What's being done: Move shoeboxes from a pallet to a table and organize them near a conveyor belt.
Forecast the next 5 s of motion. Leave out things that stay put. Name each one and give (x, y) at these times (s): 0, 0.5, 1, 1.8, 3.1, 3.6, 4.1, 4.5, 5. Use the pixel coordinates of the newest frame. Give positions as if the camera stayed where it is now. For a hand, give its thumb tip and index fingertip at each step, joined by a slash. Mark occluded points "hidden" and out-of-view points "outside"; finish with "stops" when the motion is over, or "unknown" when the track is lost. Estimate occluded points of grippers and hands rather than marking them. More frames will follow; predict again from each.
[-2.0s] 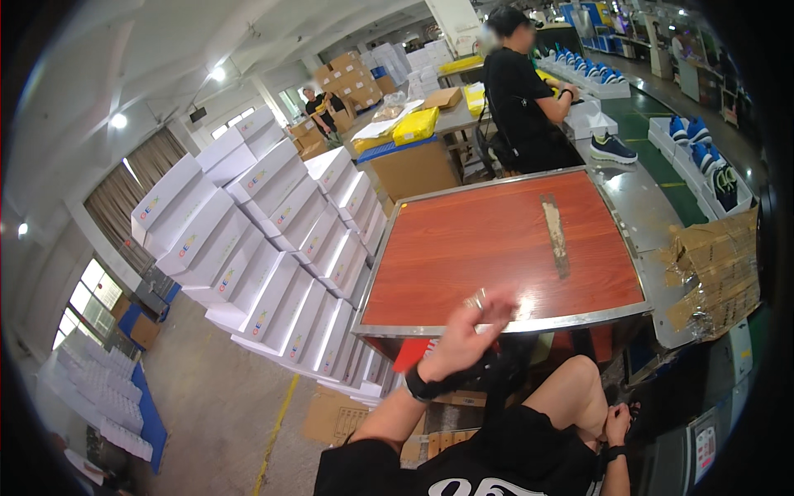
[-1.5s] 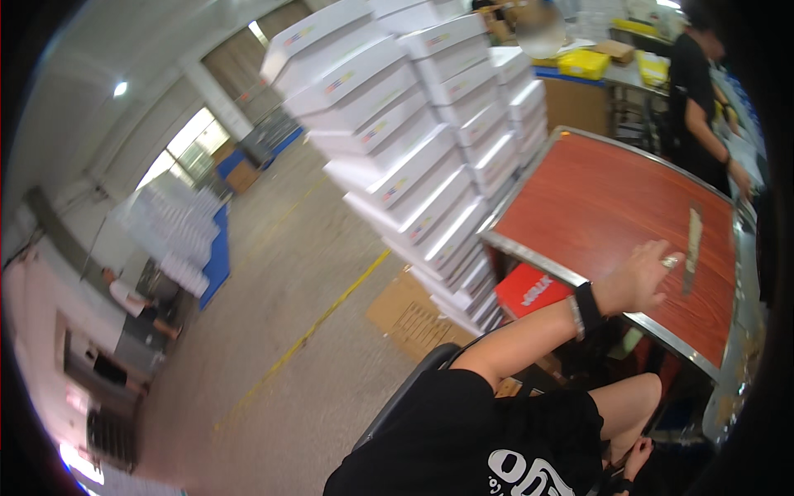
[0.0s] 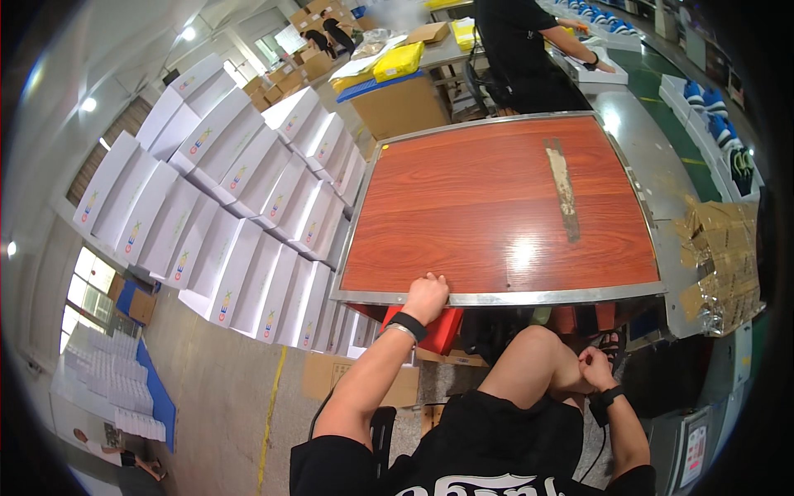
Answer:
left hand: (438, 291)/(437, 284) (433, 294)/(433, 287) (436, 295)/(437, 284) (422, 308)/(441, 279) (426, 315)/(444, 281) (417, 311)/(432, 277) stops
right hand: (584, 363)/(583, 361) (579, 361)/(581, 356) (582, 369)/(585, 364) (567, 332)/(569, 334) (582, 327)/(592, 315) (569, 336)/(594, 321) (577, 343)/(592, 321) (581, 327)/(592, 321) (579, 333)/(595, 324)

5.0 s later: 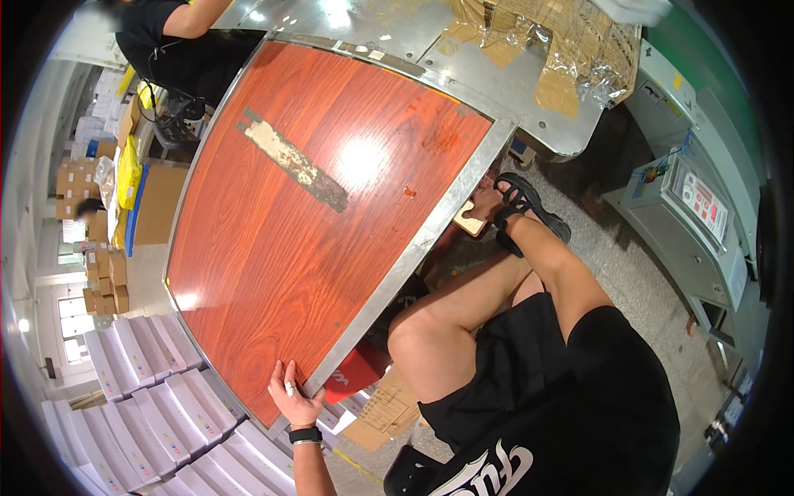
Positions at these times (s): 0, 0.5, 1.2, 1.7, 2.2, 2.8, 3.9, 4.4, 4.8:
right hand: (467, 219)/(473, 192) (474, 219)/(474, 196) (480, 214)/(475, 195) (473, 209)/(472, 195) (471, 218)/(470, 193) (472, 224)/(469, 194) (474, 213)/(474, 194) (496, 193)/(497, 186) (497, 194)/(500, 185)

